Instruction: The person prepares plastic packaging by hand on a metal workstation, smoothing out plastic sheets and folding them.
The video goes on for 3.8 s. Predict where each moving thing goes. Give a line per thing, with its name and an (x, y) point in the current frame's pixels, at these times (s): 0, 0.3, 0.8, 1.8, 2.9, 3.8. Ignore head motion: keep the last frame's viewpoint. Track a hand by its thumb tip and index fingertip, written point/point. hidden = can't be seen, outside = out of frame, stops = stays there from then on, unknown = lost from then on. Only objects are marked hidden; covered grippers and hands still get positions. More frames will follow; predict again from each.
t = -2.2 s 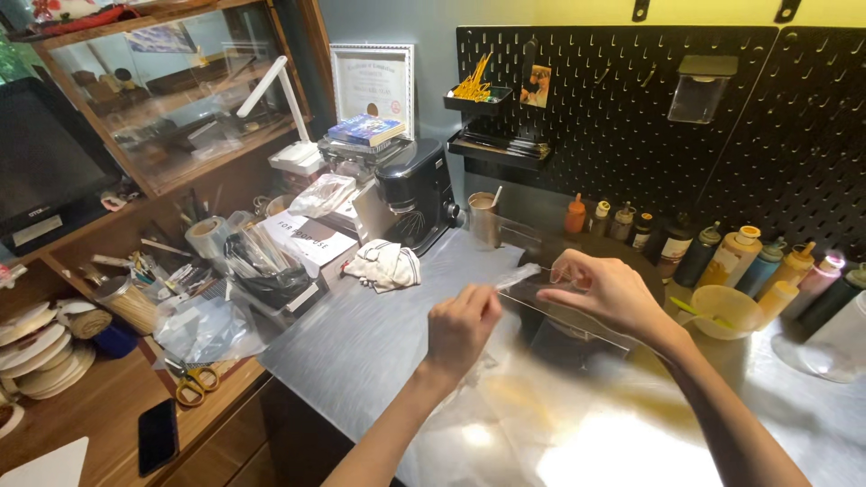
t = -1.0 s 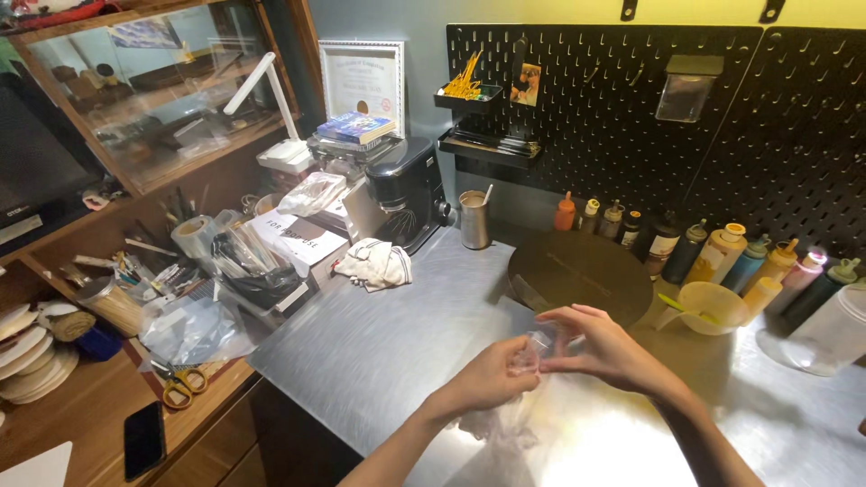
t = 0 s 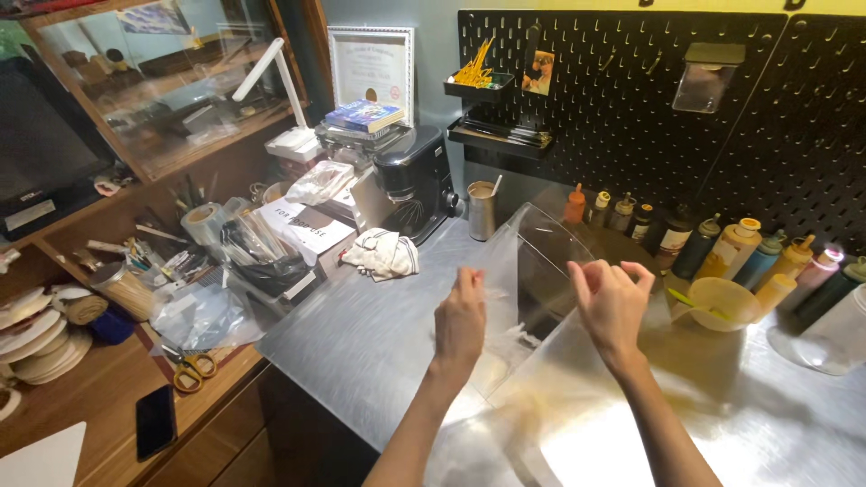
clear stiff plastic packaging sheet: (548, 284) (560, 267) (552, 297) (546, 347) (564, 316) (559, 264)
thin crinkly protective film: (494, 304) (493, 293) (557, 367) (519, 380) (522, 368) (480, 449)
left hand: (483, 279)/(480, 286) (484, 273)/(486, 271) (565, 399)/(543, 353) (533, 363)/(530, 345) (565, 362)/(564, 359) (471, 414)/(481, 420)
right hand: (568, 266)/(582, 281) (579, 252)/(591, 265) (521, 250)/(549, 253) (534, 350)/(516, 326) (583, 278)/(546, 277) (604, 260)/(605, 234)

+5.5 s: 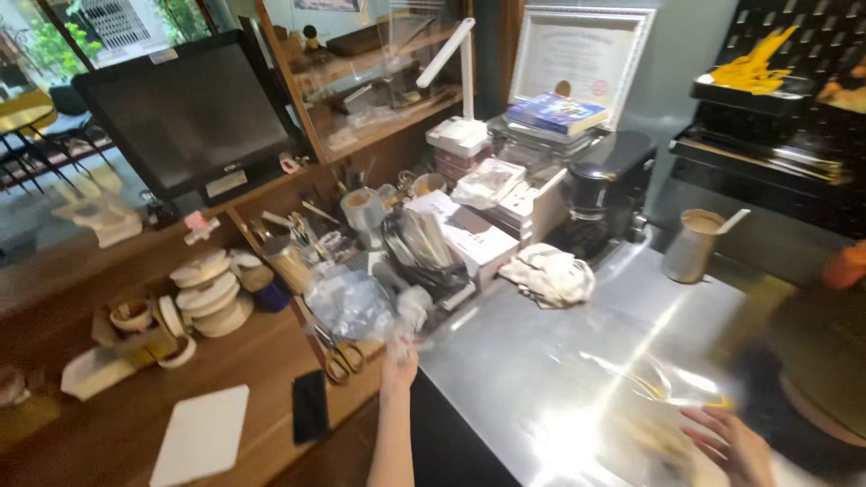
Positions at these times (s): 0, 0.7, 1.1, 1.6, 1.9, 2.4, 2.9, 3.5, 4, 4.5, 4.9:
clear stiff plastic packaging sheet: (649, 399) (623, 395) (751, 361) (860, 335) (737, 317) (685, 248) (663, 269) (647, 303) (659, 338) (638, 392) (632, 404)
thin crinkly protective film: (409, 318) (375, 275) stops
left hand: (406, 339)/(399, 326) (366, 264)/(370, 267) (539, 306)/(564, 318) (631, 350)/(654, 336) (666, 278)/(682, 261) (690, 268)/(699, 236) (652, 261)/(665, 249) (653, 286)/(673, 295) (610, 261)/(625, 262) (648, 309)/(656, 316) (657, 348)/(629, 355)
right hand: (716, 413)/(703, 410) (690, 420)/(694, 409) (854, 424)/(854, 395) outside outside (694, 248)/(699, 204) (680, 301)/(674, 280) (662, 329)/(669, 282) (694, 337)/(712, 339) (661, 342)/(674, 316) (651, 352)/(667, 366)

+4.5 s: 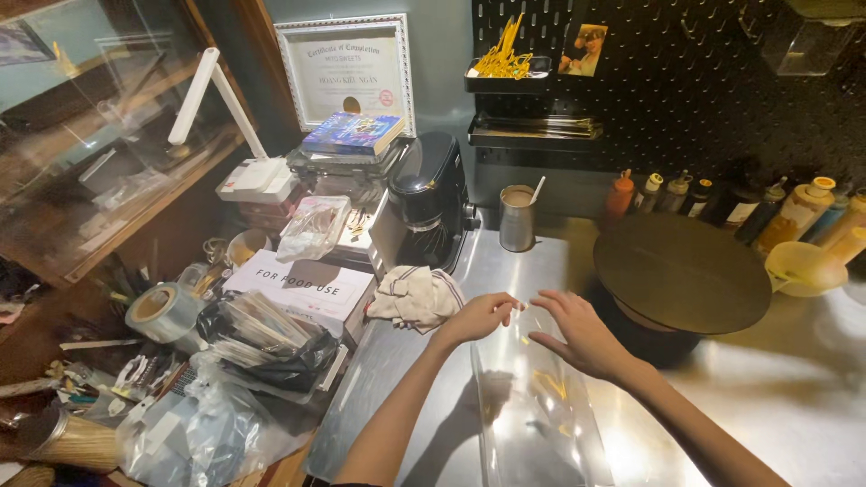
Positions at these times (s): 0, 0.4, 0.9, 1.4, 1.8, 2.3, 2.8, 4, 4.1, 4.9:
clear stiff plastic packaging sheet: (534, 392) (534, 406) (545, 394) (519, 307) (495, 359) (531, 378) (565, 386) (564, 405) (565, 414) (544, 343)
left hand: (510, 308)/(518, 308) (532, 343)/(512, 356) (447, 308)/(450, 307) (442, 316)/(478, 323) (442, 348)/(435, 339) (501, 365)/(479, 357) (507, 340)/(502, 351) (553, 372)/(530, 359) (551, 384)/(528, 375) (495, 350)/(502, 358)
right hand: (533, 336)/(532, 306) (529, 348)/(544, 351) (542, 345)/(545, 344) (587, 280)/(579, 280) (584, 325)/(556, 333) (602, 321)/(593, 316) (557, 326)/(569, 308) (557, 372)/(567, 362) (558, 383)/(574, 380) (602, 310)/(583, 313)

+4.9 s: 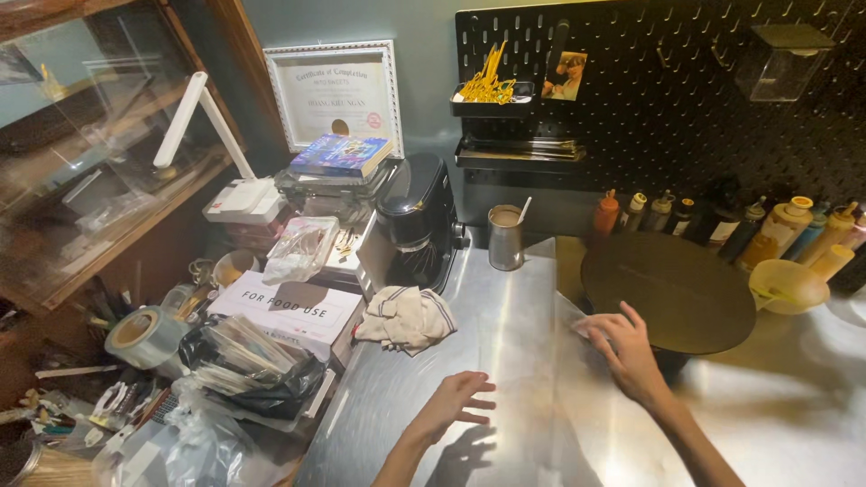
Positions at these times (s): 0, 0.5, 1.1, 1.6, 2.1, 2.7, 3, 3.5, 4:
clear stiff plastic packaging sheet: (534, 365) (512, 412) (538, 414) (539, 443) (538, 446) (536, 443) (540, 430) (546, 430) (565, 408)
left hand: (485, 374)/(493, 381) (469, 411)/(447, 404) (489, 423)/(470, 413) (530, 364)/(522, 351) (527, 365)/(519, 375) (533, 358)/(530, 364) (484, 356)/(493, 361) (456, 390)/(459, 389) (510, 388)/(502, 335)
right hand: (591, 331)/(573, 333) (589, 341)/(560, 341) (549, 366)/(557, 322) (550, 362)/(546, 356) (538, 364)/(538, 366) (535, 359)/(529, 360) (566, 352)/(550, 359) (580, 378)/(574, 370) (561, 341)/(527, 349)

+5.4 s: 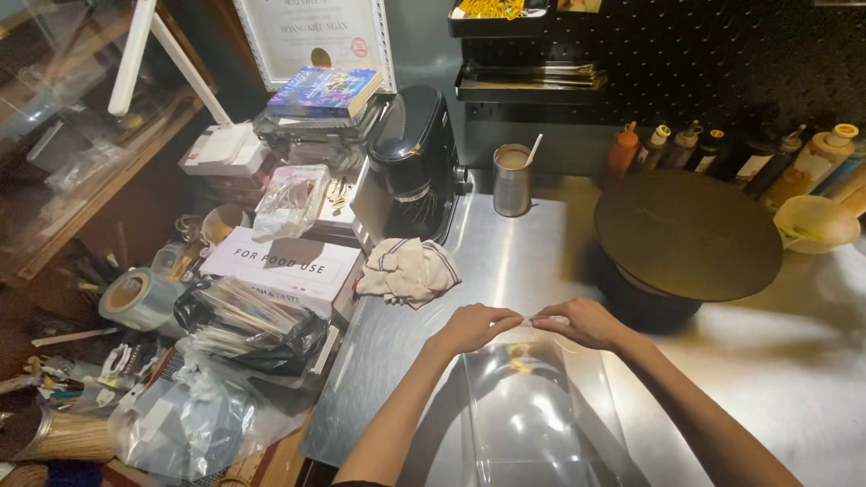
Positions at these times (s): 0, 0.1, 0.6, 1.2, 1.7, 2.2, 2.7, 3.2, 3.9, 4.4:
clear stiff plastic packaging sheet: (539, 403) (537, 404) (537, 390) (532, 310) (536, 303) (525, 306) (508, 315) (490, 298) (505, 322) (490, 338)
left hand: (521, 319)/(522, 323) (521, 318)/(520, 326) (465, 299)/(464, 325) (429, 244)/(469, 243) (494, 286)/(485, 280) (489, 314)/(496, 294) (485, 320)/(497, 301) (484, 329)/(501, 311) (500, 347)/(500, 344) (487, 330)/(492, 316)
right hand: (533, 322)/(534, 326) (530, 321)/(532, 327) (541, 298)/(544, 313) (572, 286)/(577, 255) (551, 300)/(544, 299) (537, 302)/(536, 305) (540, 297)/(547, 305) (548, 296)/(531, 286) (546, 314)/(532, 306) (527, 332)/(515, 322)

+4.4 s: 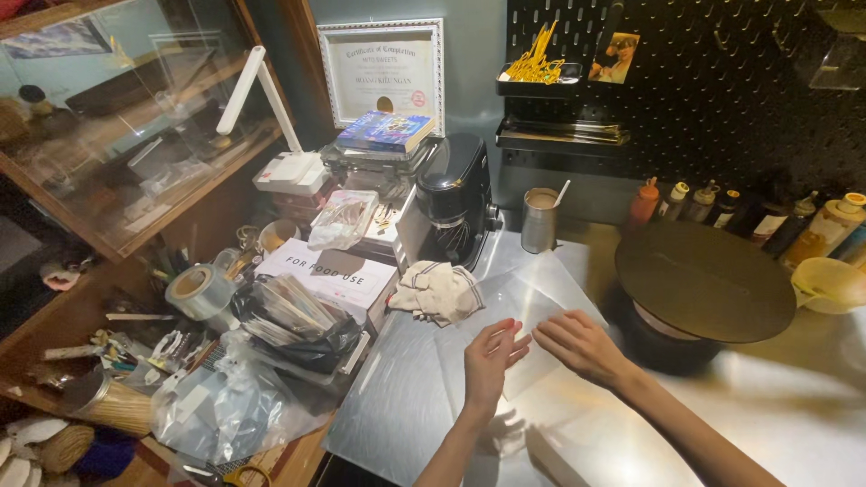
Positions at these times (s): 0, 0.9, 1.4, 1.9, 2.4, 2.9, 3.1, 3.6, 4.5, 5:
clear stiff plastic packaging sheet: (514, 338) (508, 347) (502, 349) (504, 351) (483, 314) (516, 371) (516, 380) (500, 444) hidden hidden
left hand: (511, 335)/(517, 325) (513, 352)/(520, 337) (526, 349)/(521, 334) (535, 351)/(528, 337) (496, 303)/(465, 276) (556, 388)/(557, 402) (565, 438)/(558, 449) outside outside outside
right hand: (548, 341)/(537, 333) (539, 331)/(535, 332) (543, 330)/(543, 340) (538, 331)/(547, 331) (525, 299)/(533, 293) (577, 304)/(581, 288) (556, 319)/(556, 293) (473, 386)/(469, 361) outside outside

